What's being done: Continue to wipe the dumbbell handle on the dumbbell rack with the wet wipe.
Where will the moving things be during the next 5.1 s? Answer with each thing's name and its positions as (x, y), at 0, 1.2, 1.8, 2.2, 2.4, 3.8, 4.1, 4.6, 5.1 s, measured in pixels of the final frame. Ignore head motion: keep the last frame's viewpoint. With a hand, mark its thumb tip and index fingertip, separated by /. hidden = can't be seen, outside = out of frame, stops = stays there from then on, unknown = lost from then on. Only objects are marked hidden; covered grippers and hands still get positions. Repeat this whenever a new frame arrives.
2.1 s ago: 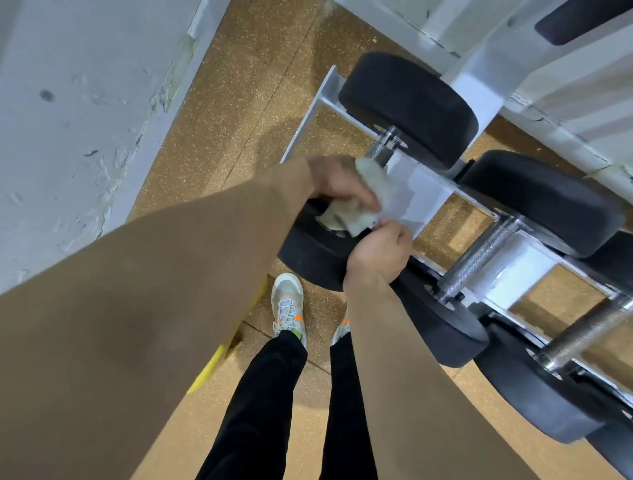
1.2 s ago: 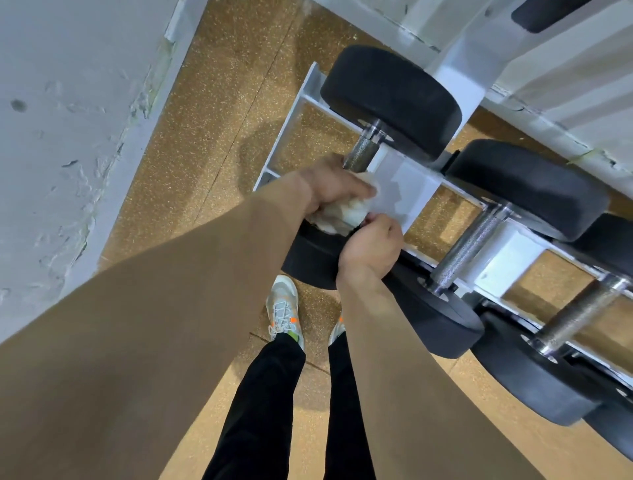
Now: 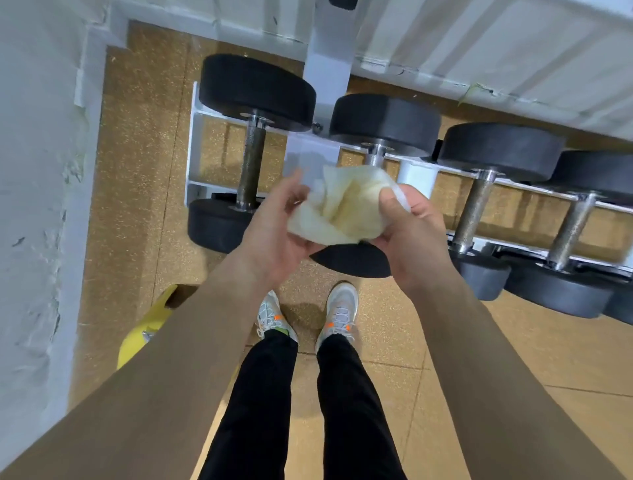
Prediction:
stained wet wipe: (346, 205) (368, 199) (372, 182) (375, 181) (365, 182) (359, 174) (367, 175) (370, 169) (365, 186)
left hand: (310, 174)/(328, 192) (349, 179)/(339, 173) (341, 157)/(329, 140) (342, 154)/(328, 142) (323, 157)/(310, 148) (333, 201)/(336, 203) stops
right hand: (382, 196)/(369, 192) (397, 187)/(392, 178) (407, 180)/(409, 174) (420, 169)/(416, 171) (423, 187)/(432, 184) (345, 157)/(357, 164) (351, 157)/(355, 163) (350, 176)/(361, 179) (340, 197)/(342, 203)

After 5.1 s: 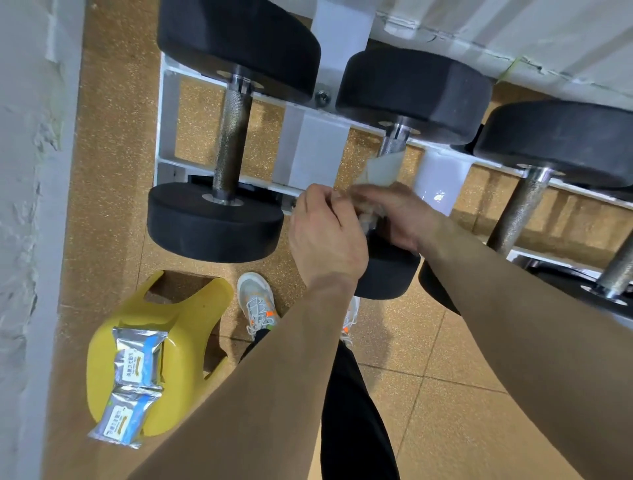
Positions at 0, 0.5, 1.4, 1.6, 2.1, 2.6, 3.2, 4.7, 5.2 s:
stained wet wipe: (378, 178) (379, 156) (373, 200) (386, 203) (386, 208) (391, 195) (383, 201) (380, 193) (393, 151)
left hand: (333, 195)/(340, 202) (332, 195)/(339, 201) (390, 199)/(373, 195) (384, 181)/(367, 190) (388, 152)/(381, 192) (363, 196)/(363, 190) (350, 150)/(313, 136) (409, 209)/(389, 204) (422, 157)/(398, 159)
right hand: (345, 190)/(347, 198) (358, 138)/(361, 143) (416, 197)/(392, 197) (404, 215)/(406, 163) (431, 196)/(419, 167) (438, 170)/(421, 173) (426, 176)/(433, 188) (444, 215)/(422, 217) (439, 216)/(420, 219)

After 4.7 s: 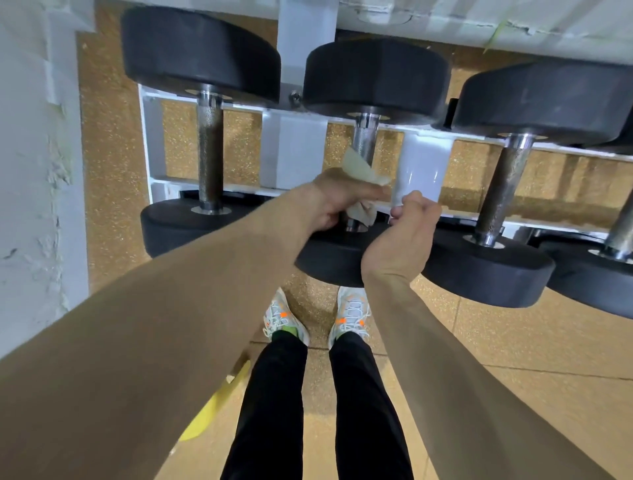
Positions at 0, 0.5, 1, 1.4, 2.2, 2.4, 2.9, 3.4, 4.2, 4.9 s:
stained wet wipe: (362, 183) (368, 140) (366, 184) (370, 151) (355, 190) (361, 187) (343, 200) (362, 187) (355, 151) (351, 146)
left hand: (392, 195)/(374, 193) (397, 141)/(375, 147) (385, 223)/(371, 206) (400, 146)/(385, 157) (344, 178)/(344, 182) (380, 207)/(349, 178) (340, 168)/(340, 164) (326, 173)/(308, 157) (300, 183)/(304, 177) (297, 179)/(304, 180)
right hand: (417, 197)/(400, 202) (414, 198)/(398, 203) (412, 197)/(395, 207) (415, 196)/(394, 206) (356, 202)/(361, 189) (364, 204)/(370, 188) (369, 199)/(346, 182) (396, 181)/(409, 164) (333, 125)/(343, 136) (326, 130)/(326, 138)

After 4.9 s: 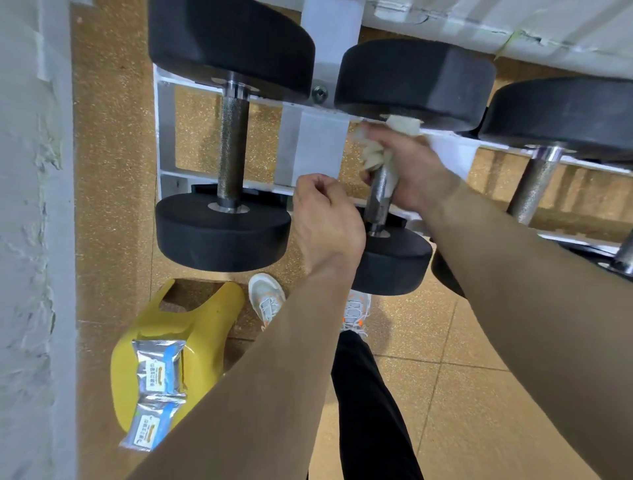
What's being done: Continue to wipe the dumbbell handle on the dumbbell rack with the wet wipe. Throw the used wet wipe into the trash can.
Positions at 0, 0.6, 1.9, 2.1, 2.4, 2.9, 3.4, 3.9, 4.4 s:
stained wet wipe: (382, 148) (390, 199) hidden hidden hidden hidden hidden hidden hidden
left hand: (325, 180)/(331, 181) (361, 198)/(366, 191) unknown
right hand: (357, 131)/(355, 138) (392, 214)/(392, 225) unknown

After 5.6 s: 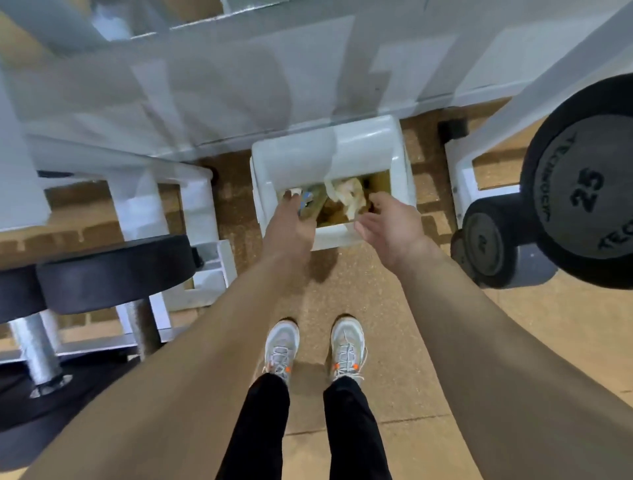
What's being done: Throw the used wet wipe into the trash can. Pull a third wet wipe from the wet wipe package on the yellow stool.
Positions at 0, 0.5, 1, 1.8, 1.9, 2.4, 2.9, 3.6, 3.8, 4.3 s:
white trash can swing lid: (329, 158) (333, 179) (333, 179) hidden hidden hidden hidden hidden hidden hidden
left hand: (308, 218)/(310, 203) (288, 252)/(294, 247) outside unknown
right hand: (367, 204)/(362, 199) (356, 250)/(350, 257) outside unknown

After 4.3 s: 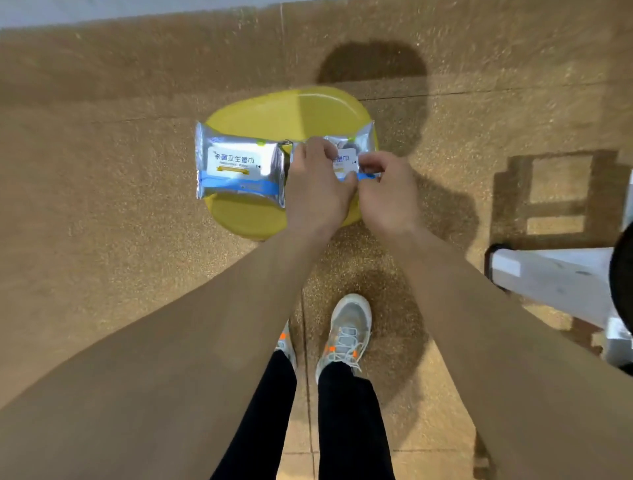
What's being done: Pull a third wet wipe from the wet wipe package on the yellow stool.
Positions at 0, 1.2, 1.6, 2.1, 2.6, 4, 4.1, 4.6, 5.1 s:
silver and blue wet wipe package: (338, 158) (331, 161) (335, 160) (332, 166) (323, 165) (326, 172) (328, 172) (328, 172) (335, 183)
left hand: (352, 175)/(334, 159) (333, 170)/(327, 175) (344, 162)/(339, 167) (305, 167)/(300, 177) (295, 164)/(292, 171) (331, 190)/(325, 141) (332, 190)/(326, 143) (335, 190)/(327, 147) (341, 190)/(329, 150)
right hand: (365, 185)/(357, 159) (348, 175)/(357, 166) (348, 184)/(360, 177) (340, 187)/(360, 178) (329, 162)/(333, 165) (337, 172)/(339, 161) (337, 169)/(340, 162) (338, 170)/(337, 172) (355, 145)/(354, 157)

